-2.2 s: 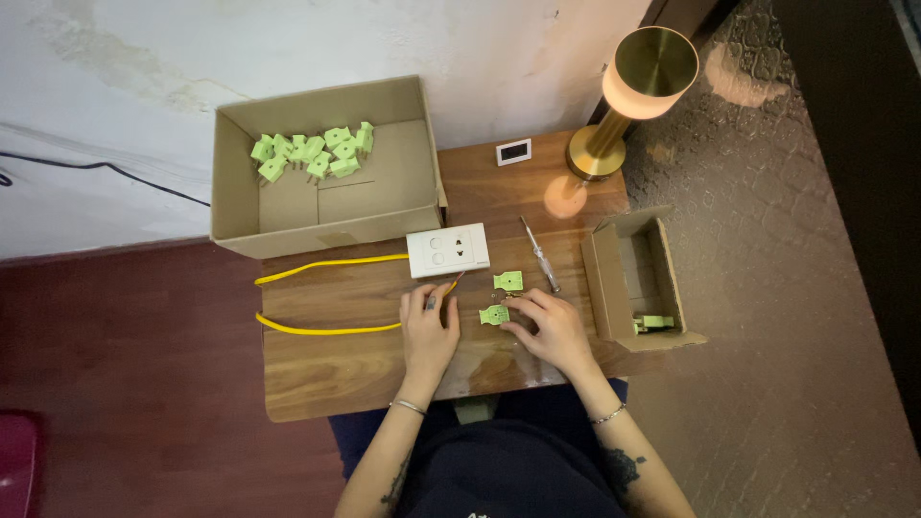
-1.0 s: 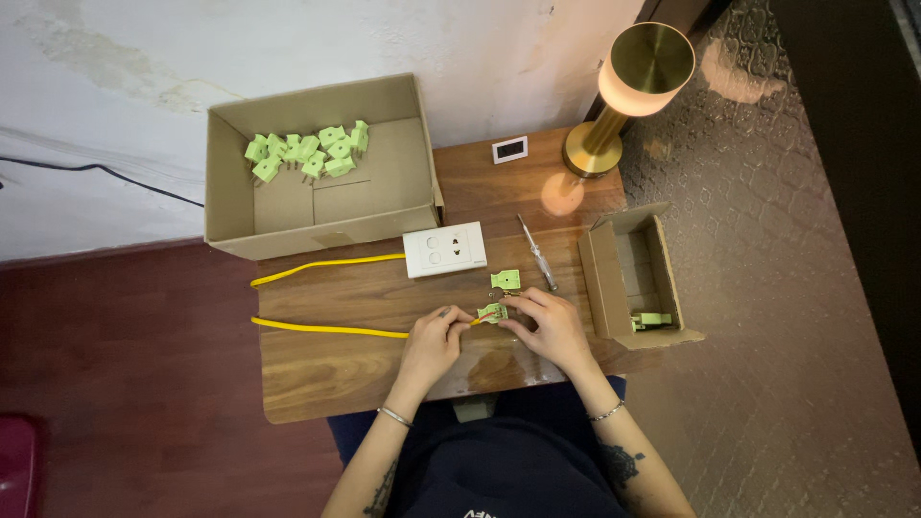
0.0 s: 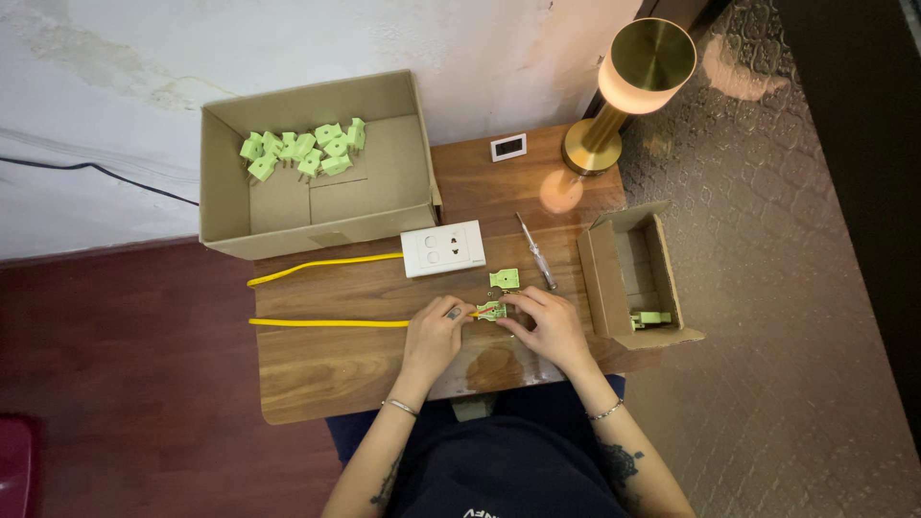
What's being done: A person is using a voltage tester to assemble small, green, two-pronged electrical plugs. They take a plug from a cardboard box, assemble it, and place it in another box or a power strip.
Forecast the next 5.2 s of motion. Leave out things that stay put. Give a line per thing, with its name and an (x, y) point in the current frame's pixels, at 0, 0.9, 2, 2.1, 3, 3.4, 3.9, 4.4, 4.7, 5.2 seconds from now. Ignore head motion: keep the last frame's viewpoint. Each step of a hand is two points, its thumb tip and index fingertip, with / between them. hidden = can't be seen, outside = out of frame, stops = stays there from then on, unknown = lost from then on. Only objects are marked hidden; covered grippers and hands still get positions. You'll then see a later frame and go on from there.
right hand: (501, 321)/(500, 303) (501, 321)/(500, 301) (521, 304)/(519, 300) (522, 305)/(518, 301) (522, 315)/(509, 316) (508, 319)/(505, 313) (517, 299)/(515, 297) (519, 301)/(516, 298) (513, 306)/(509, 305) (518, 307)/(510, 309)

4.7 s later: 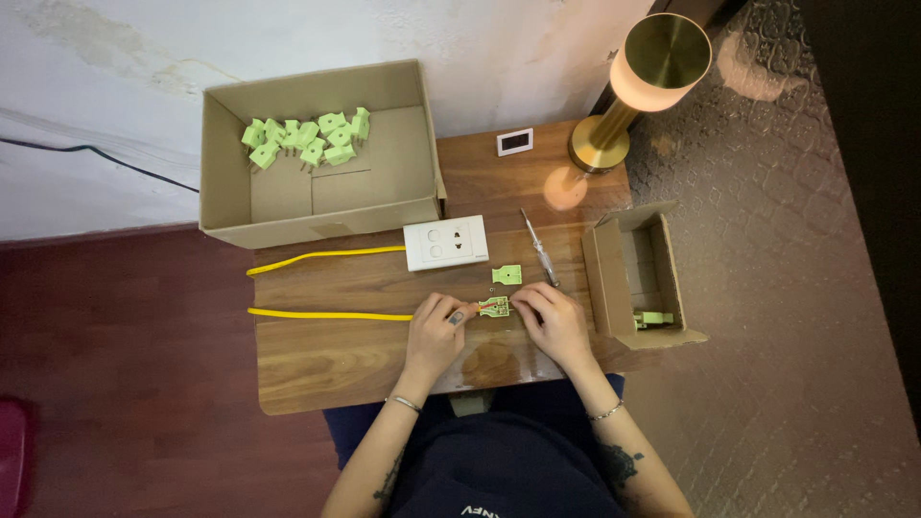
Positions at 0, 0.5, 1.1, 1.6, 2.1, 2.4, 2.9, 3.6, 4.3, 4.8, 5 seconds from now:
right hand: (515, 303)/(512, 302) (520, 304)/(513, 306) (506, 311)/(504, 306) (506, 310)/(504, 303) (508, 309)/(506, 304) (508, 309)/(506, 304) (508, 310)/(506, 304) (514, 286)/(505, 276) (514, 278)/(512, 256) (511, 287)/(512, 262) (509, 303)/(507, 278)

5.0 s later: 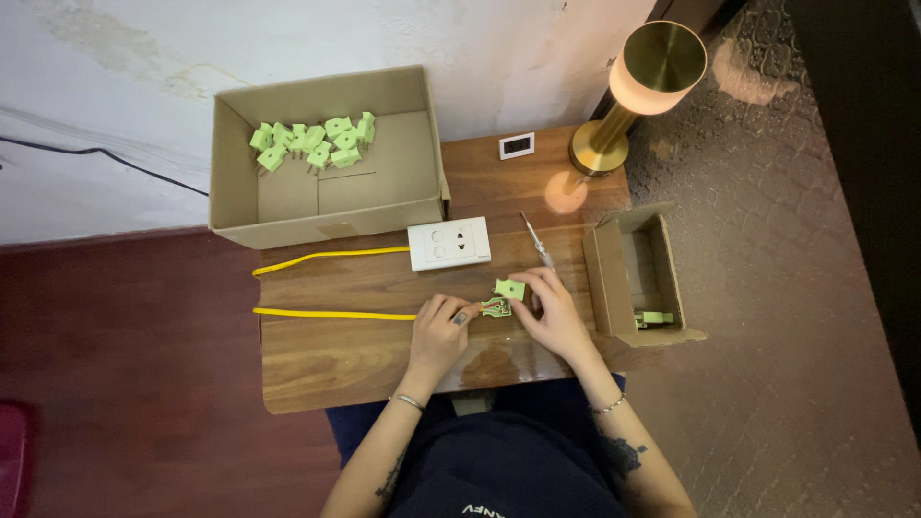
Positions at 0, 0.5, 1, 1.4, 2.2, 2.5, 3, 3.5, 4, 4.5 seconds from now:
green plug cover half: (509, 289) (497, 308) stops
left hand: (473, 310)/(479, 310) (475, 311)/(479, 310) (475, 310)/(479, 308) (474, 310)/(479, 308) (474, 310)/(479, 309) (476, 310)/(477, 309) (475, 312)/(479, 310) (501, 320)/(497, 302) (497, 319)/(496, 311) (496, 316)/(499, 309)
right hand: (512, 302)/(509, 278) (502, 319)/(496, 295) (500, 319)/(496, 297) (500, 320)/(496, 297) (500, 318)/(496, 298) (502, 318)/(497, 296) (500, 318)/(496, 300) (501, 322)/(499, 302) (500, 320)/(505, 306) (505, 316)/(513, 311)

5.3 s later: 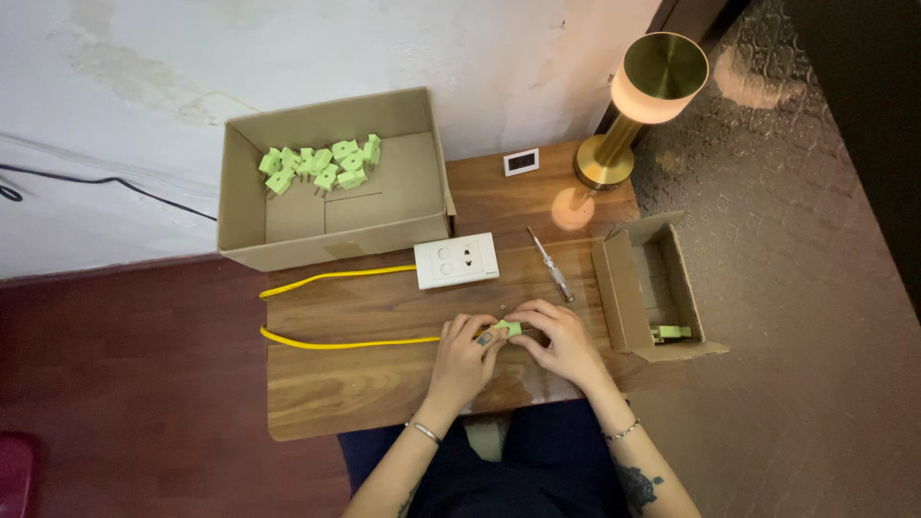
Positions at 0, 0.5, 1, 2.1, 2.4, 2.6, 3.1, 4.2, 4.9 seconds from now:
left hand: (505, 340)/(506, 338) (500, 343)/(504, 338) (483, 322)/(495, 316) (480, 320)/(479, 315) (484, 316)/(484, 308) (483, 315)/(481, 313) (479, 313)/(478, 310) (504, 337)/(504, 329) (497, 339)/(501, 334)

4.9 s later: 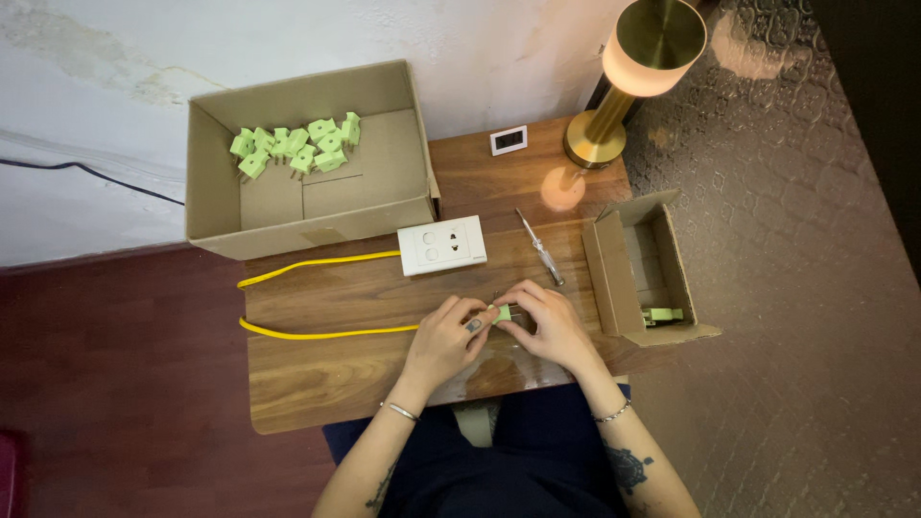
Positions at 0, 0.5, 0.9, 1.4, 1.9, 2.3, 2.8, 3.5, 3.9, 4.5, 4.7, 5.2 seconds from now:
green plug base half: (501, 315) (500, 316) (485, 310) (483, 286) (483, 285) (482, 285) (489, 289) (490, 291) (490, 289) stops
green plug cover half: (501, 312) (500, 313) (485, 307) (484, 283) (484, 284) (484, 284) (490, 288) (492, 290) (490, 287) stops
clear voltage tester screwdriver: (540, 248) (540, 248) (540, 248) (540, 248) (540, 248) (540, 248) (540, 248) (540, 248) (538, 246) (542, 278) (543, 306) (525, 313)
left hand: (485, 327)/(489, 321) (487, 325)/(490, 319) (482, 322)/(483, 308) (483, 296)/(481, 287) (483, 296)/(480, 286) (483, 296)/(478, 286) (492, 303)/(488, 289) (492, 306)/(492, 291) (486, 299)/(485, 288) stops
right hand: (499, 325)/(497, 305) (499, 327)/(496, 305) (502, 322)/(504, 288) (505, 298)/(499, 291) (505, 294)/(498, 293) (504, 292)/(503, 292) (499, 295)/(501, 294) (499, 295)/(506, 293) (533, 276)/(532, 264) (546, 291)/(552, 286) (547, 318)/(549, 309) (534, 327)/(535, 321)

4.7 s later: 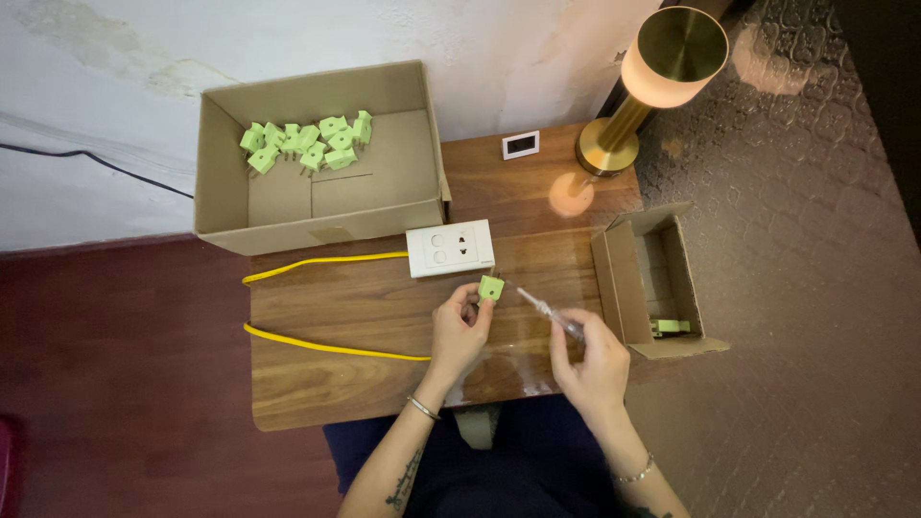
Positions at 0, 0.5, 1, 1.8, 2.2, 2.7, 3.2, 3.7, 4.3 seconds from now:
clear voltage tester screwdriver: (551, 314) (532, 320) stops
right hand: (555, 327)/(558, 318) (541, 335)/(543, 329) (540, 334)/(541, 329) (534, 331)/(539, 316) (535, 329)/(539, 316) (542, 334)/(550, 325) (532, 332)/(539, 320) (538, 335)/(539, 319) (540, 338)/(542, 327)

